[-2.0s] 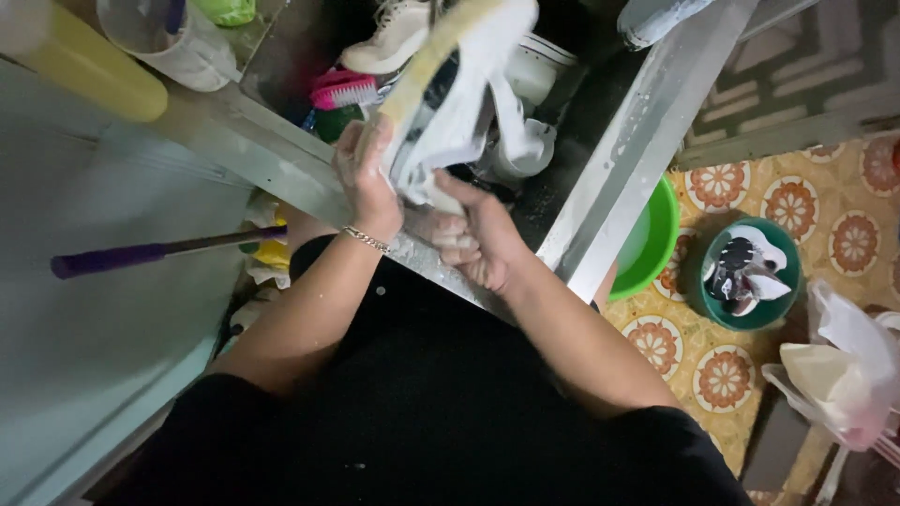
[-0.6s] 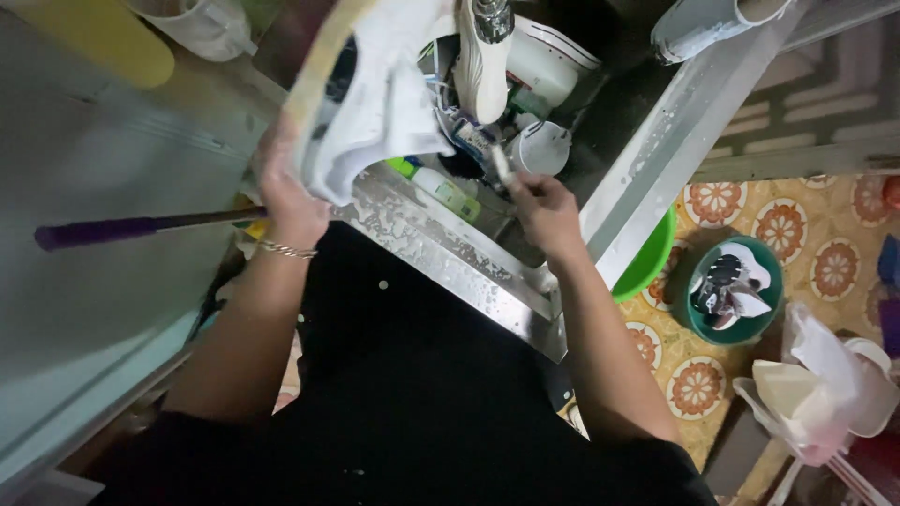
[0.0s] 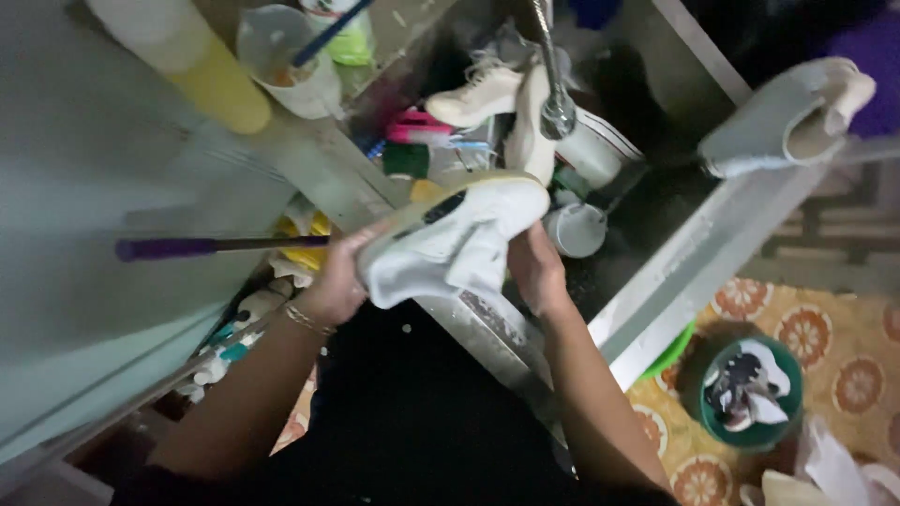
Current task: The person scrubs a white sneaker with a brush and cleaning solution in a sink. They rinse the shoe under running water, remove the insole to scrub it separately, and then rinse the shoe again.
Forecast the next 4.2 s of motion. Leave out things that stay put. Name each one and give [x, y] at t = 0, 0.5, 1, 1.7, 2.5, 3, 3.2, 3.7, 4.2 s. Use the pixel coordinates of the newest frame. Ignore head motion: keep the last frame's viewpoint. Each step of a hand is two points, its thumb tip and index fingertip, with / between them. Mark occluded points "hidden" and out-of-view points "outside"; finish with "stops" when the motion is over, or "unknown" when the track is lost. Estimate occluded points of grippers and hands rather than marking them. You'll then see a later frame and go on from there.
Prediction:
white sneaker with tan sole: [450, 239] [386, 227] [360, 222] [366, 197] [359, 186] [352, 187] [352, 187] [363, 182] [359, 184]
long thin blue stick: [330, 32] [330, 32] outside [348, 18] [354, 38] [399, 38] [388, 21] [355, 33] [397, 31]
bunch of white shoelaces: [292, 76] [292, 76] [292, 76] [303, 93] [295, 72] [306, 48] [291, 48] [300, 80] [302, 58]
left hand: [382, 223]/[391, 225] [345, 262]/[346, 218] [307, 227]/[315, 200] [322, 198]/[289, 109] [324, 177]/[297, 109] [324, 178]/[295, 112] [327, 176]/[295, 108] [322, 176]/[298, 106] [330, 170]/[303, 112]
right hand: [525, 217]/[503, 201] [447, 129]/[484, 96] outside outside [385, 10]/[385, 19] [456, 24]/[455, 28] [419, 7]/[418, 13] [361, 0]/[376, 12] [435, 6]/[441, 15]

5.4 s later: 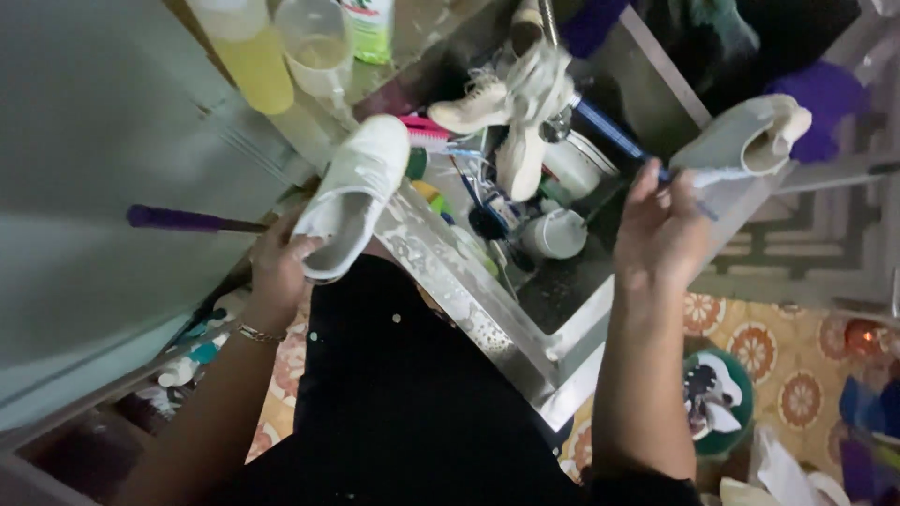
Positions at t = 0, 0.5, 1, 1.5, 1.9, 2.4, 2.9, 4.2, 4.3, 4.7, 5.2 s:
white sneaker with tan sole: [352, 194] [343, 183] [451, 243] [553, 221] [588, 217] [603, 210] [602, 211] [588, 212] [586, 213] [561, 212] [512, 190]
long thin blue stick: [630, 148] [523, 208] hidden hidden hidden hidden hidden [524, 212] [524, 212] hidden hidden
bunch of white shoelaces: [541, 87] [480, 184] stops
flexible metal faucet: [555, 124] [555, 124] [555, 124] [555, 124] [555, 124] [555, 124] [555, 124] [526, 64] [530, 70] [527, 98] [529, 100]
left hand: [321, 228]/[309, 205] [323, 224]/[305, 204] [438, 281]/[415, 248] [503, 160]/[491, 159] [484, 85]/[483, 56] [522, 142]/[524, 139] [532, 110]/[522, 134] [562, 66]/[539, 64] [568, 76]/[541, 70] [555, 141]/[523, 73] [535, 162]/[496, 138]
right hand: [695, 171]/[682, 177] [546, 214]/[541, 225] [543, 264]/[561, 237] [559, 230]/[601, 203] [596, 221]/[640, 206] [601, 218]/[656, 200] [600, 220]/[654, 199] [589, 220]/[638, 186] [588, 221]/[636, 186] [566, 224]/[603, 176] [525, 201]/[545, 146]

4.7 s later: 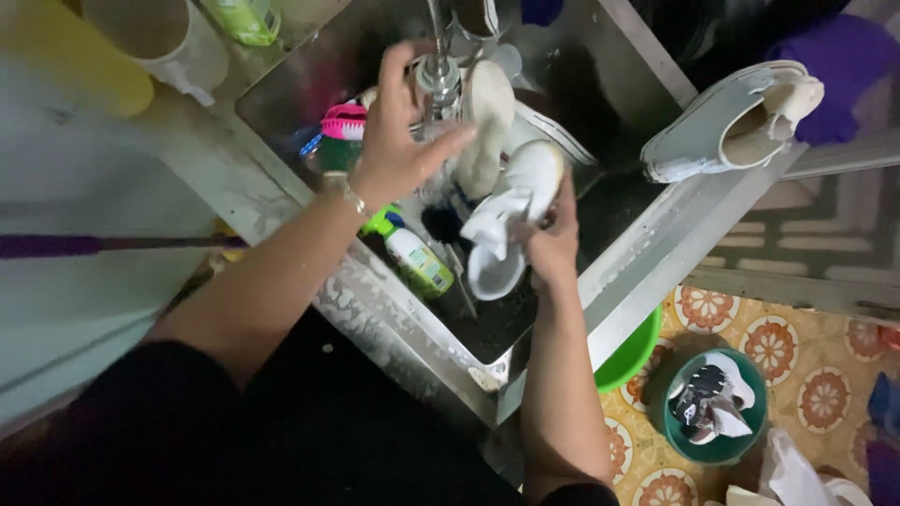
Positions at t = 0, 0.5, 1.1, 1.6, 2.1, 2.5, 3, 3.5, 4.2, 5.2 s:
white sneaker with tan sole: [513, 214] [453, 189] [446, 170] [448, 143] [445, 140] [417, 129] [416, 96] [416, 104] [452, 111] [417, 72]
left hand: [474, 134]/[426, 49] [472, 157]/[437, 128] [441, 111]/[432, 104] [448, 123]/[440, 108] [449, 122]/[426, 79] [422, 87]/[394, 80] [420, 81]/[384, 50] [424, 84]/[390, 62] [438, 102]/[426, 117] [423, 89]/[409, 86]
right hand: [516, 228]/[564, 169] [467, 202]/[493, 136] [463, 158]/[480, 125] [457, 159]/[457, 129] [460, 141]/[459, 117] [432, 189]/[431, 185] [438, 182]/[443, 174] [448, 147]/[448, 141] [494, 99]/[448, 90] [443, 116]/[448, 118]

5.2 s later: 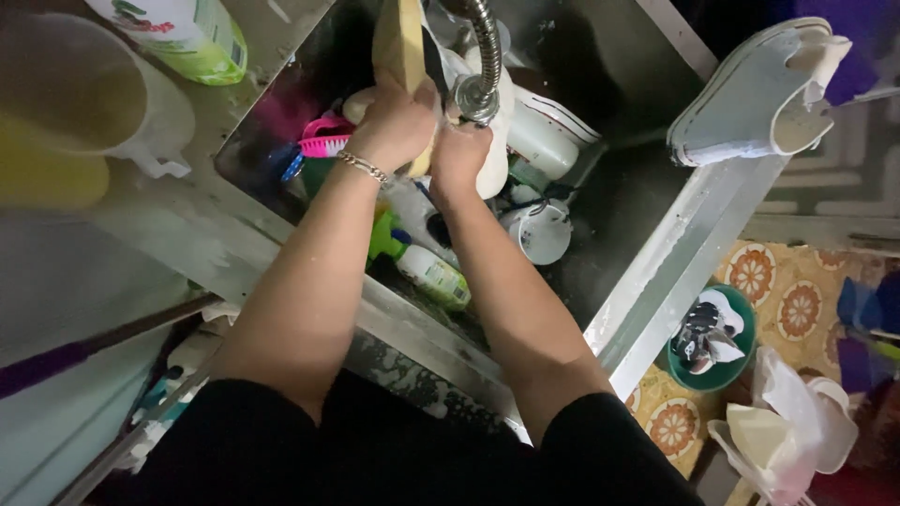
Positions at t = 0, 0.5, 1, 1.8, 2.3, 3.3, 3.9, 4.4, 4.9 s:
white sneaker with tan sole: [412, 70] [437, 107] [468, 169] [463, 140] [464, 143] [477, 155] [499, 181] [482, 193] [390, 205]
small white scrub brush: [492, 290] [492, 290] [492, 290] [492, 290] [492, 290] [492, 290] [492, 290] [492, 290] [475, 264]
left hand: [427, 92]/[404, 86] [463, 120]/[415, 101] [441, 105]/[437, 101] [444, 62]/[448, 50] [442, 62]/[438, 66] [465, 73]/[465, 71] [459, 130]/[472, 113] [459, 132]/[442, 136] [361, 161]/[343, 176]
right hand: [448, 115]/[453, 117] [483, 118]/[451, 120] [505, 186]/[459, 189] [483, 177]/[474, 156] [481, 171]/[472, 148] [504, 176]/[507, 194] [477, 237]/[516, 192] [472, 234]/[487, 188] [474, 291]/[470, 255]

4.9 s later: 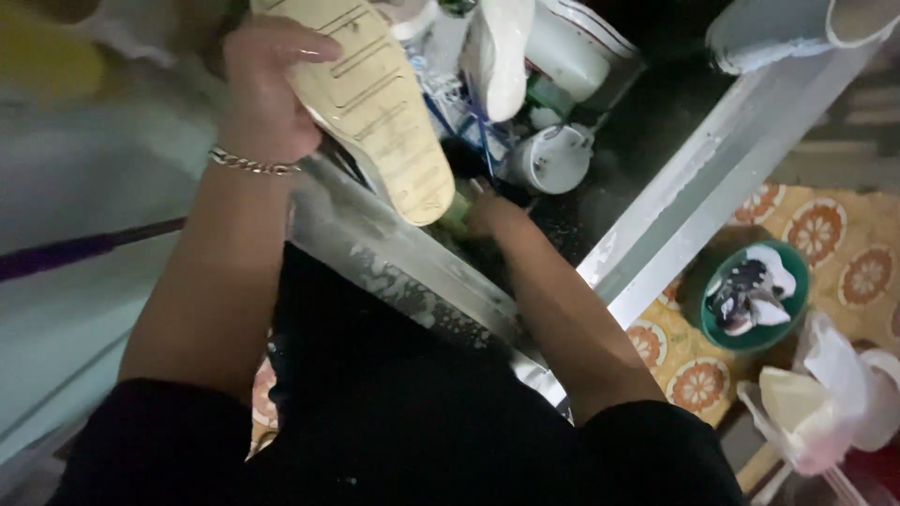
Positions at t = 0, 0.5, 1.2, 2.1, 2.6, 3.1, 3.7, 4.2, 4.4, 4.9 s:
white sneaker with tan sole: [363, 105] [393, 169] [404, 198] [406, 187] [412, 197] [407, 196] [406, 188] [409, 194] [409, 198] [405, 190]
small white scrub brush: [478, 193] [497, 170] [477, 228] [453, 253] [493, 229] [502, 231] [473, 256] [489, 245] [498, 237] [465, 266]
left hand: [329, 55]/[312, 70] [397, 129]/[429, 53] [427, 143]/[419, 111] [416, 133]/[419, 103] [422, 138]/[429, 103] [409, 142]/[417, 103] [411, 130]/[412, 103] [418, 136]/[419, 106] [418, 145]/[423, 108] [406, 139]/[411, 109]
right hand: [478, 221]/[478, 187] [504, 197]/[508, 165] [466, 226]/[481, 203] [459, 245]/[470, 208] [472, 228]/[485, 198] [478, 235]/[485, 196] [460, 257]/[467, 216] [466, 247]/[475, 217] [470, 244]/[476, 204] [457, 267]/[467, 232]

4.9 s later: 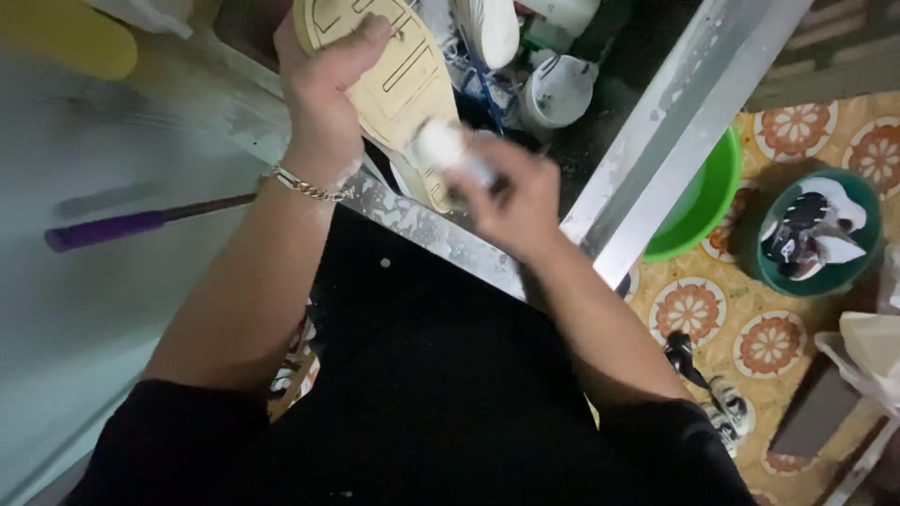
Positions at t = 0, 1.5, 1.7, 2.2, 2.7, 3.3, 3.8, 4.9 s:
white sneaker with tan sole: [387, 87] [391, 90] [388, 96] [383, 100] [387, 103] [383, 93] [373, 34] outside
small white scrub brush: [453, 153] [451, 191] [472, 163] [490, 171] [492, 173] [458, 207] [502, 128] [498, 135]
left hand: [377, 30]/[378, 3] [380, 30]/[386, 3] [375, 31]/[382, 9] [365, 55]/[360, 41] [367, 62]/[362, 29] [358, 56]/[352, 46] outside outside
right hand: [455, 176]/[461, 143] [464, 195]/[465, 170] [470, 187]/[480, 157] [482, 197]/[487, 169] [485, 199]/[490, 173] [468, 209]/[470, 179] [509, 150]/[509, 123] [452, 63]/outside

